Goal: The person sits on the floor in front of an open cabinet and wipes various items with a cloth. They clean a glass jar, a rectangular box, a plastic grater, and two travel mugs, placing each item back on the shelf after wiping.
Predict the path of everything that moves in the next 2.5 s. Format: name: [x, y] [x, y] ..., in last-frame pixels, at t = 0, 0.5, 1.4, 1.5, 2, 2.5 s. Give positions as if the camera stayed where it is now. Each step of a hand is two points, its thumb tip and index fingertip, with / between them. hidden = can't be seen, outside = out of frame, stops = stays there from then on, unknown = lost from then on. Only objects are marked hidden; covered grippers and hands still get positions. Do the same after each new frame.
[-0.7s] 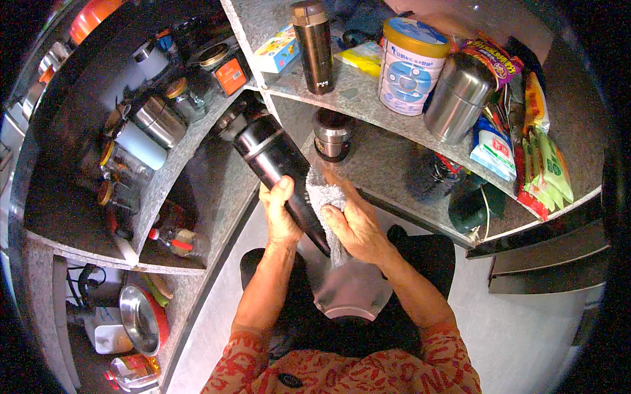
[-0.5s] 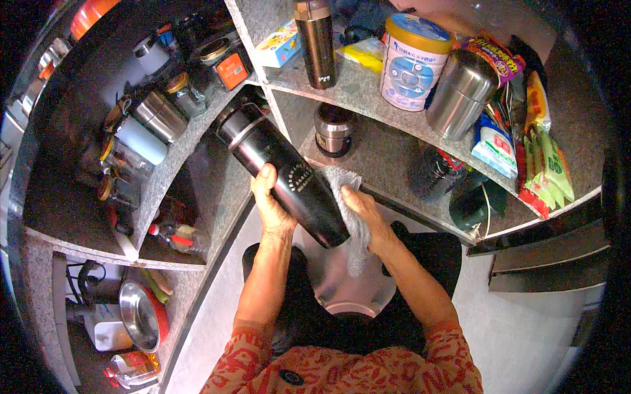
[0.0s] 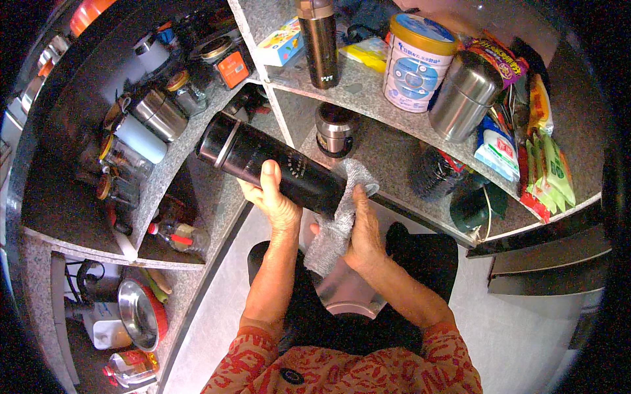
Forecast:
black travel mug: [276, 169] [278, 171] [335, 195] [333, 197] [354, 219] [354, 220]
grey cleaning cloth: [340, 217] [343, 193] [357, 177] [343, 177] [390, 173] [384, 182]
left hand: [264, 161]/[252, 150] [248, 160]/[267, 144] [324, 186]/[325, 163] [329, 190]/[326, 166] [365, 237]/[359, 193] [374, 237]/[365, 188]
right hand: [359, 186]/[334, 185] [346, 198]/[348, 180] [353, 176]/[354, 149] [343, 188]/[354, 149] [382, 174]/[364, 169] [384, 180]/[371, 166]

